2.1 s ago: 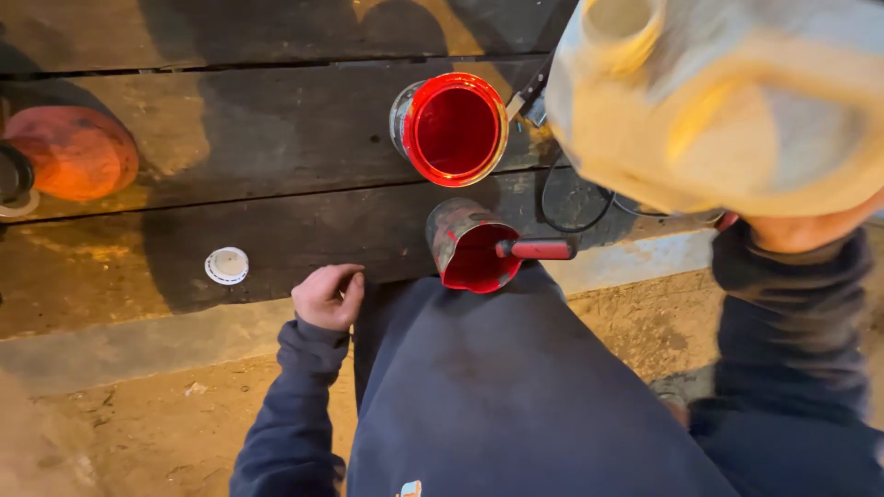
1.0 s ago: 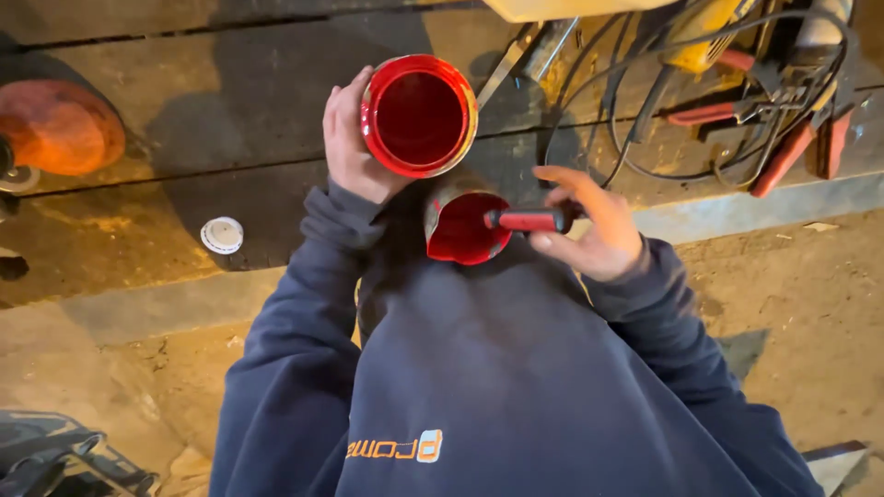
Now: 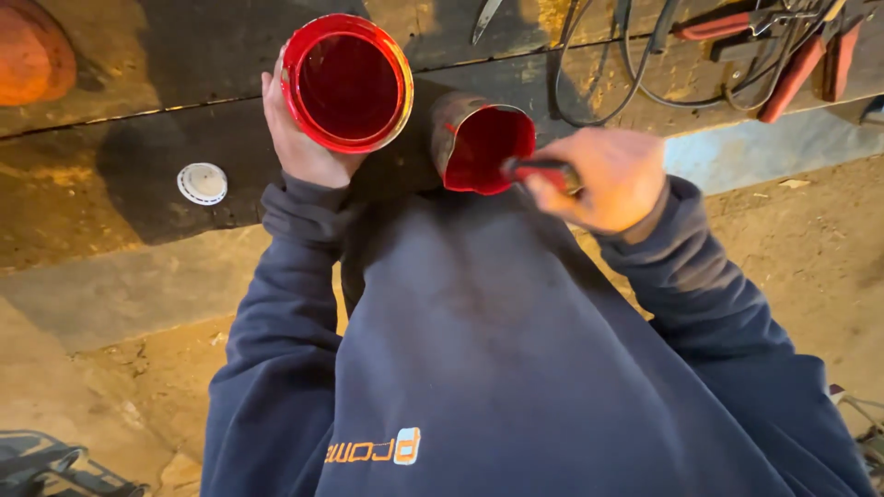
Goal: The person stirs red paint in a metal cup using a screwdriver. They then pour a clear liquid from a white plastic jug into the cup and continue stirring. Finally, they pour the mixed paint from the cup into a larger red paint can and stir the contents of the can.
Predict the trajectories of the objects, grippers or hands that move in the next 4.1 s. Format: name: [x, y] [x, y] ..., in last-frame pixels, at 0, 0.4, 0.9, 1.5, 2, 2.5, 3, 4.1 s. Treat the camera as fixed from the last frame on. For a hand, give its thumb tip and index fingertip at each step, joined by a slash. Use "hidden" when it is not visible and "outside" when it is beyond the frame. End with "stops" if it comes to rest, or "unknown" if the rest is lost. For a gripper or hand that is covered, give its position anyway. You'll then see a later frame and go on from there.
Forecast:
red paint can with printed label: [345, 83] [361, 92] [391, 90] [401, 105] [397, 102] [391, 100] [386, 98] [395, 104]
red and black screwdriver: [532, 171] [569, 160] [641, 158] [510, 115] [448, 137] [441, 123] [447, 124] [425, 128]
left hand: [383, 112]/[301, 48] [387, 116]/[319, 49] [405, 129]/[315, 57] [398, 134]/[332, 59] [384, 117]/[317, 48] [383, 116]/[314, 46] [391, 122]/[311, 47] [380, 117]/[304, 61]
right hand: [533, 173]/[543, 150] [579, 166]/[601, 137] [663, 181]/[694, 155] [501, 139]/[525, 93] [441, 141]/[438, 102] [450, 130]/[451, 98] [461, 136]/[458, 98] [406, 124]/[380, 87]

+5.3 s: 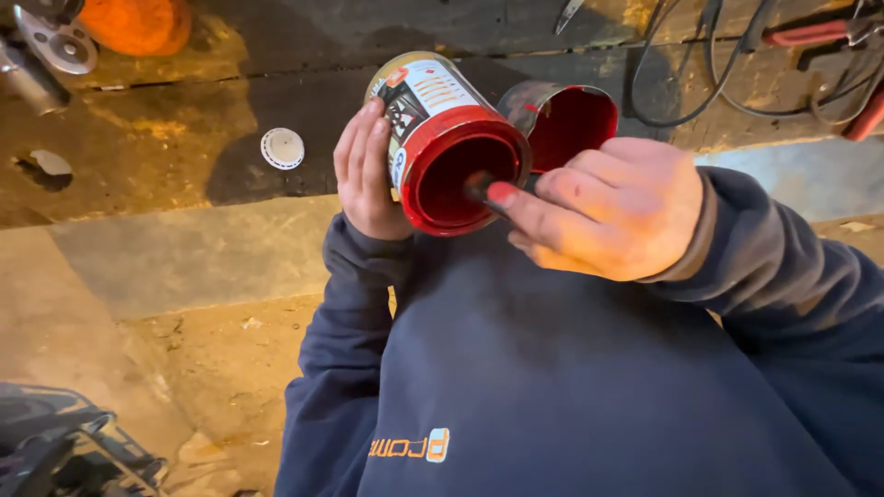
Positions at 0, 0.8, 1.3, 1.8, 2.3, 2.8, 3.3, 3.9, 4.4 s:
red paint can with printed label: [446, 144] [430, 131] [429, 142] [427, 162] [449, 161] [442, 160] [446, 165] [447, 176] [449, 161]
red and black screwdriver: [495, 195] [530, 193] [535, 171] [451, 186] [482, 173] [442, 175] [486, 183] [559, 266] [533, 227]
left hand: [424, 157]/[380, 122] [424, 149]/[360, 127] [447, 157]/[355, 125] [453, 181]/[385, 133] [453, 180]/[387, 134] [452, 178]/[384, 135] [461, 187]/[378, 134] [430, 172]/[384, 143] [442, 173]/[388, 130]
right hand: [524, 220]/[507, 190] [526, 214]/[533, 186] [537, 190]/[552, 170] [452, 194]/[454, 173] [478, 187]/[485, 169] [455, 192]/[449, 167] [482, 196]/[496, 181] [576, 288]/[572, 262] [551, 251]/[557, 220]

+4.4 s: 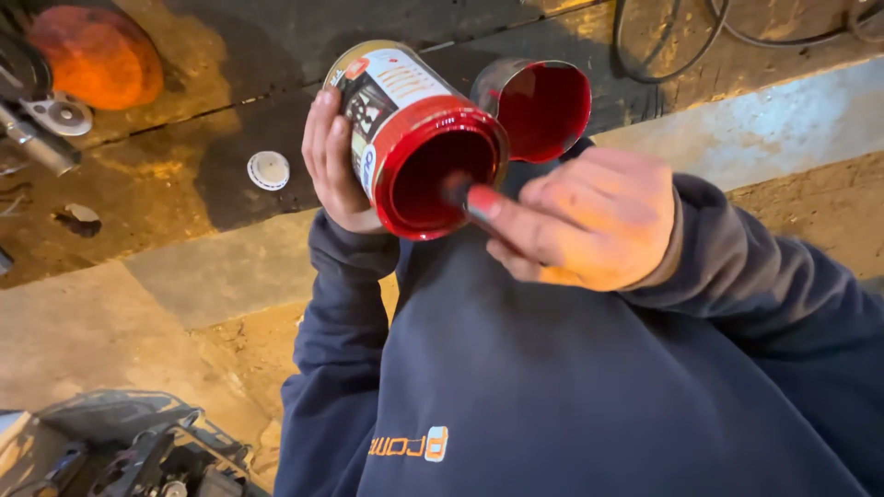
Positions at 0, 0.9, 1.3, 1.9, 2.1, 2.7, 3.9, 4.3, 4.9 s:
red and black screwdriver: [474, 203] [504, 197] [469, 201] [513, 194] [502, 208] [491, 183] [544, 207] [497, 239] [540, 227]
left hand: [415, 152]/[337, 114] [410, 145]/[324, 120] [407, 140]/[322, 125] [410, 133]/[321, 122] [412, 140]/[324, 122] [411, 136]/[311, 127] [418, 138]/[324, 121] [424, 143]/[332, 124] [428, 156]/[330, 131]
right hand: [505, 227]/[489, 195] [531, 228]/[511, 194] [514, 229]/[498, 204] [532, 229]/[525, 196] [534, 232]/[522, 202] [513, 231]/[506, 195] [548, 233]/[555, 203] [523, 268]/[511, 242] [559, 243]/[557, 233]

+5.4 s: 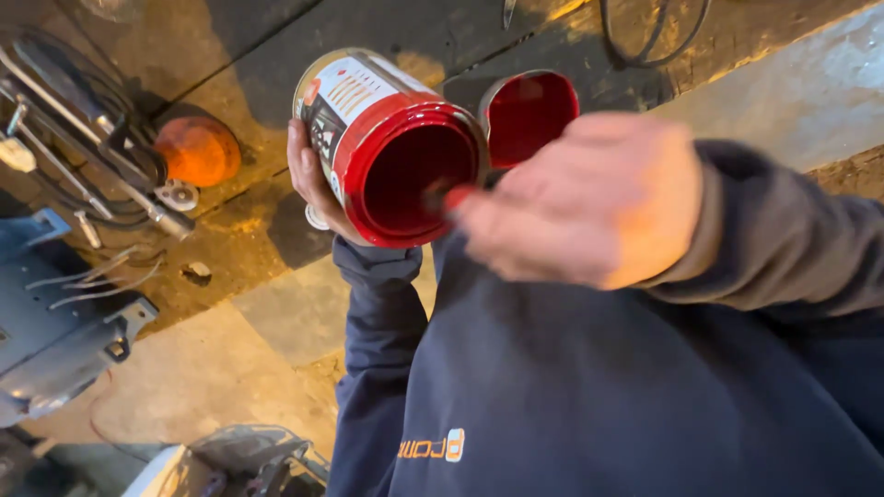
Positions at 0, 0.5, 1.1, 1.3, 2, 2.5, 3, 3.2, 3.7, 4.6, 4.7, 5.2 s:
red paint can with printed label: [389, 146] [386, 155] [383, 147] [377, 151] [383, 145] [376, 147] [351, 123] [364, 130] [369, 139] [371, 130] [376, 122] [357, 145]
red and black screwdriver: [452, 199] [459, 202] [451, 153] [454, 182] [408, 222] [533, 184] [584, 181] [524, 173] [470, 218] [508, 171] [518, 135] [447, 148]
left hand: [407, 150]/[302, 154] [407, 152]/[300, 156] [405, 152]/[291, 154] [407, 152]/[283, 162] [388, 145]/[290, 156] [392, 138]/[290, 164] [359, 165]/[277, 179] [383, 157]/[290, 187] [395, 153]/[293, 176] [385, 129]/[289, 148] [383, 140]/[297, 151] [379, 148]/[266, 151]
right hand: [491, 217]/[468, 191] [487, 209]/[470, 187] [476, 192]/[463, 187] [481, 209]/[457, 190] [465, 241]/[423, 208] [586, 211]/[566, 180] [624, 237]/[639, 209] [552, 202]/[547, 182] [516, 230]/[503, 202] [534, 198]/[526, 168] [551, 177]/[540, 145] [503, 179]/[479, 157]

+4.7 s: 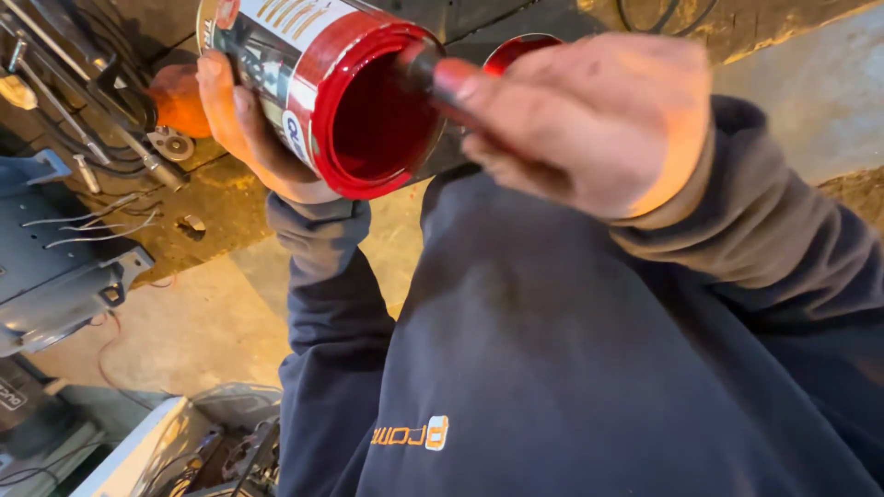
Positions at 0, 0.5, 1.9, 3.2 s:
red paint can with printed label: [323, 79] [309, 106] [369, 112] [454, 92]
red and black screwdriver: [446, 83] [368, 98] [568, 85] [602, 35]
left hand: [336, 101]/[229, 109] [336, 111]/[205, 110] [385, 126]/[309, 109] [382, 124]/[408, 79]
right hand: [492, 134]/[467, 94] [440, 138]/[399, 107] [608, 113]/[619, 68] [629, 42]/[623, 13]

